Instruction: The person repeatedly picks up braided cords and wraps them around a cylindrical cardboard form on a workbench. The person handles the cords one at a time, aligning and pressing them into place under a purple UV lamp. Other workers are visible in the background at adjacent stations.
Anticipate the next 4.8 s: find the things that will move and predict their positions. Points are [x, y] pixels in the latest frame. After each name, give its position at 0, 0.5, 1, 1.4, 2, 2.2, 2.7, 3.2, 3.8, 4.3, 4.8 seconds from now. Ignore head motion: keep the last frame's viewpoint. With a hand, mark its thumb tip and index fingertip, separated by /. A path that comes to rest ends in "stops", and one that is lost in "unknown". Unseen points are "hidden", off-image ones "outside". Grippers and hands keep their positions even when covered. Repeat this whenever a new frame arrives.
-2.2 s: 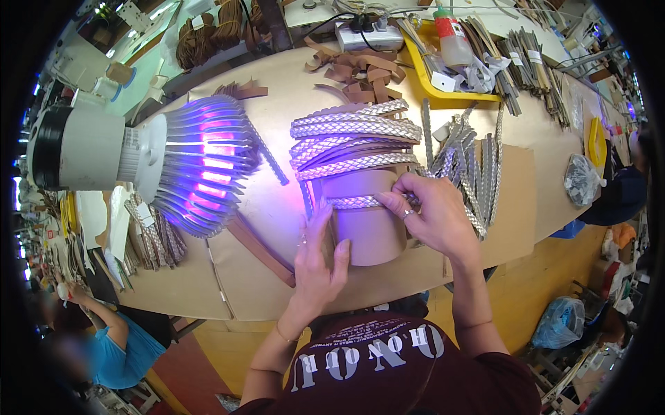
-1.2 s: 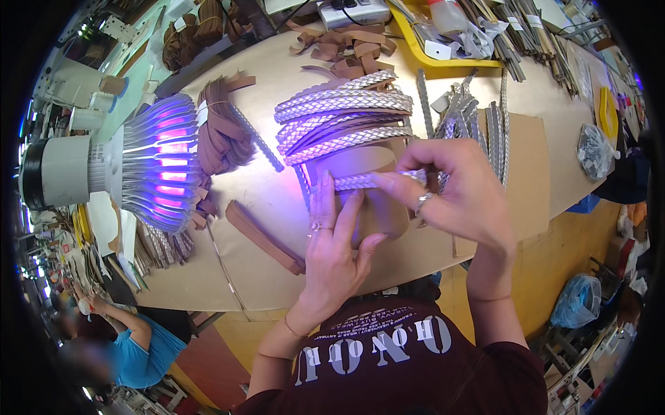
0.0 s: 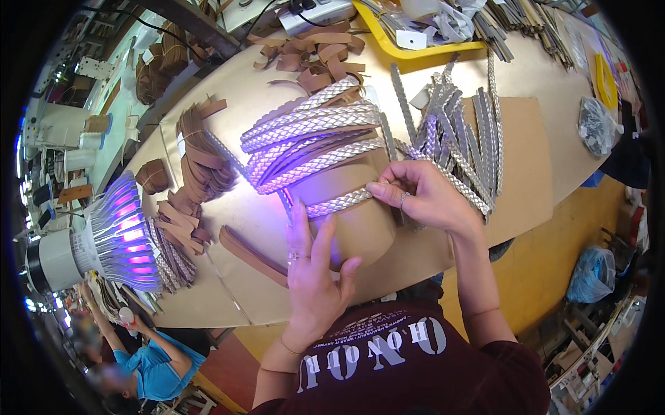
silver braided strip: [344, 200] [345, 198] [329, 153] [316, 159] stops
brown leather strip: hidden hidden hidden hidden hidden [275, 253] [268, 260] [268, 258] [303, 341] [347, 269] [354, 201]
stack of brown leather strips: [253, 258] [253, 258] [253, 258] [253, 258] [275, 250] [278, 263] [280, 262] [272, 260] [273, 265] [269, 276] [269, 276]
left hand: [356, 253]/[326, 215] [363, 252]/[333, 215] [358, 205]/[302, 155] [294, 211]/[261, 192] [239, 227]/[231, 224] [249, 229]/[239, 226] [245, 260]/[240, 260] [222, 275]/[211, 261] [237, 254]/[249, 239] [332, 259]/[323, 220] [299, 219]/[294, 212]
right hand: [370, 192]/[384, 201] [374, 187]/[383, 193] [382, 121]/[387, 132] [436, 130]/[449, 146] [295, 298]/[300, 278] [282, 282]/[273, 253] [264, 267]/[264, 233] [265, 267]/[244, 234] [316, 340]/[316, 332] [365, 275]/[362, 260] [410, 174]/[410, 162]

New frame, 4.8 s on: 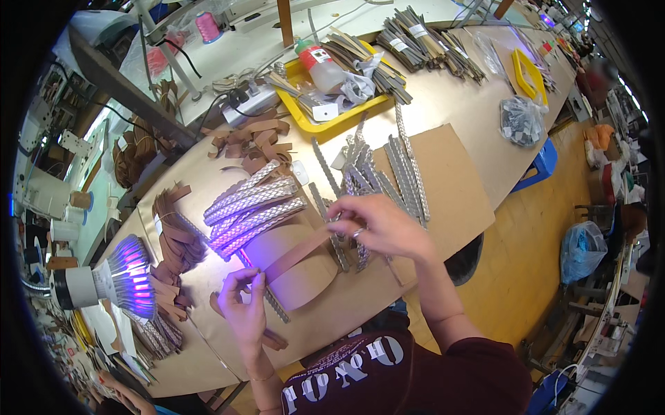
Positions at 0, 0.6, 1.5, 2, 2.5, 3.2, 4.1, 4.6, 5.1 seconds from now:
silver braided strip: hidden hidden [369, 239] [326, 247] [259, 258] [252, 248] [286, 244] [294, 258] [295, 255]
silver braided strip: hidden [410, 163] [405, 195] hidden hidden hidden hidden hidden hidden
brown leather strip: [297, 253] [288, 262] [288, 262] [288, 262] [288, 262] [288, 262] [291, 260] [305, 262] [309, 263]
left hand: [259, 276]/[255, 272] [234, 303]/[234, 299] [361, 230]/[373, 226] [282, 255]/[264, 210] [198, 272]/[183, 253] [209, 277]/[186, 255] [290, 295]/[271, 279] [312, 293]/[282, 273] [316, 293]/[284, 271]
right hand: [335, 223]/[335, 214] [413, 159]/[417, 162] [414, 199]/[413, 178] [345, 252]/[333, 233] [292, 268]/[281, 236] [303, 232]/[279, 216] [280, 250]/[299, 241] [283, 261]/[302, 255] [286, 256]/[302, 253]

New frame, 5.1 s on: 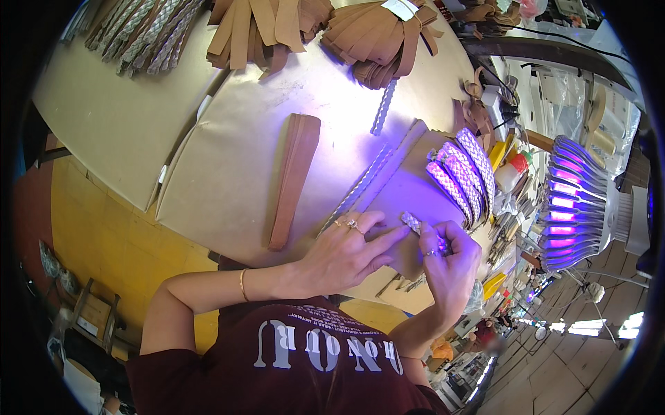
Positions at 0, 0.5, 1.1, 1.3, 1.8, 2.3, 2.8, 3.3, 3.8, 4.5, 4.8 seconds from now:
silver braided strip: [429, 234] [427, 237] [419, 228] [417, 225] [423, 232] [419, 231] [407, 225] [424, 233] stops
left hand: [384, 260]/[407, 227] [385, 260]/[404, 222] [365, 242]/[388, 207] [362, 240]/[386, 210] [367, 247]/[391, 214] [363, 247]/[387, 216] [362, 254]/[382, 214] [383, 286]/[414, 235] [383, 283]/[414, 230] [377, 281]/[409, 231] [373, 282]/[408, 231]
right hand: [426, 227]/[432, 240] [415, 226]/[424, 235] [407, 226]/[424, 219] [431, 246]/[441, 245] [448, 246]/[448, 252] [442, 243]/[442, 249] [423, 233]/[418, 236] [425, 231]/[417, 237] [432, 249]/[425, 254] [432, 238]/[424, 243] [431, 237]/[419, 239]

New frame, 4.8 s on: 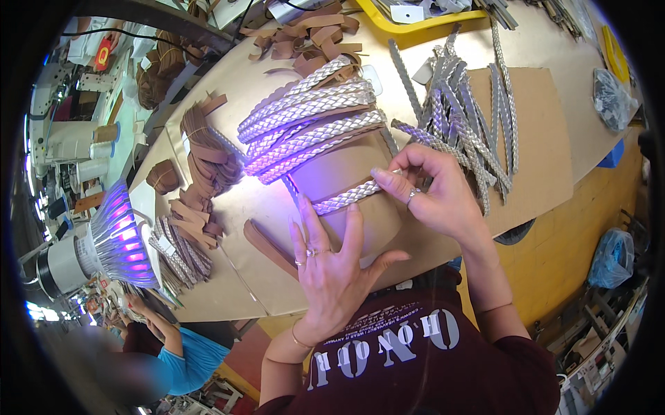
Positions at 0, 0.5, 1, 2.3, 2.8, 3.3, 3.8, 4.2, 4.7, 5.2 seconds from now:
silver braided strip: [350, 195] [348, 200] [346, 202] [330, 141] [310, 150] stops
brown leather strip: hidden hidden hidden hidden hidden hidden hidden [281, 259] [279, 273] [233, 336]
stack of brown leather strips: [270, 251] [270, 251] [270, 251] [270, 251] [292, 249] [294, 240] [297, 245] [299, 257] [298, 269] [291, 262]
left hand: [401, 256]/[352, 202] [404, 258]/[351, 208] [407, 253]/[349, 210] [361, 197]/[300, 153] [259, 218]/[253, 208] [270, 210]/[264, 202] [274, 212]/[271, 206] [271, 243]/[264, 231] [275, 250]/[268, 241] [239, 325]/[233, 337]
right hand: [375, 179]/[392, 180] [371, 183]/[388, 190] [374, 175]/[391, 169] [410, 88]/[430, 78] [310, 274]/[311, 270] [305, 273]/[305, 262] [314, 272]/[315, 259] [282, 261]/[268, 231] [265, 256]/[254, 225] [270, 250]/[258, 226]

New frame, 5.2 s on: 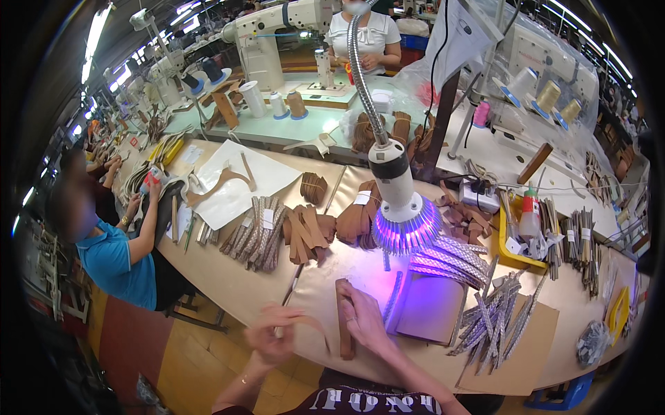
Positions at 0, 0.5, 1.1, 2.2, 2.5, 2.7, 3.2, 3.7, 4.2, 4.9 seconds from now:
brown leather strip: [310, 322] [406, 319] [443, 294] stops
brown leather strip: hidden hidden hidden hidden hidden [346, 318] [335, 316] [291, 314] [377, 314] [410, 299]
stack of brown leather strips: [346, 322] [352, 338] [352, 338] [345, 319] [343, 326] [345, 327] [337, 325] [329, 317] [339, 304] [339, 304]
left hand: [292, 320]/[285, 322] [383, 297]/[384, 271] [409, 289]/[403, 275] [346, 294]/[345, 284] [345, 298]/[348, 286] [341, 300]/[345, 284] [325, 292]/[327, 285] [280, 295]/[277, 296] [368, 307]/[367, 298] [395, 296]/[409, 291]
right hand: [343, 302]/[346, 283] [414, 340]/[395, 316] [472, 298]/[470, 306] [402, 333]/[407, 328] [331, 312]/[343, 286] [331, 302]/[349, 277] [330, 307]/[350, 278] [332, 312]/[346, 282] [374, 324]/[376, 313] [422, 303]/[419, 301]

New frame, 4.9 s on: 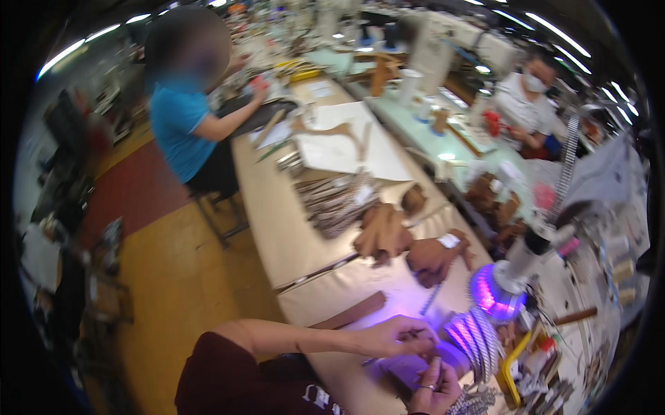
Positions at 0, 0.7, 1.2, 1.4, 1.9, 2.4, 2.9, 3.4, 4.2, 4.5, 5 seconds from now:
brown leather strip: [428, 351] [439, 374] [435, 383] [432, 383] [426, 386] [431, 376] [429, 382] [429, 386] [428, 373] stops
left hand: [427, 341]/[435, 345] [426, 335]/[428, 347] [412, 347]/[420, 353] [410, 346]/[419, 354] [408, 361]/[424, 348] [410, 350]/[422, 331] [411, 352]/[426, 341] [413, 356]/[422, 339] [399, 322]/[407, 313] [401, 399]/[412, 400] outside
right hand: [431, 361]/[428, 358] [452, 408]/[427, 410] outside/[449, 408] outside/[447, 407] [441, 411]/[454, 406] [450, 402]/[468, 396] [447, 410]/[452, 407] outside/[449, 410] outside outside outside

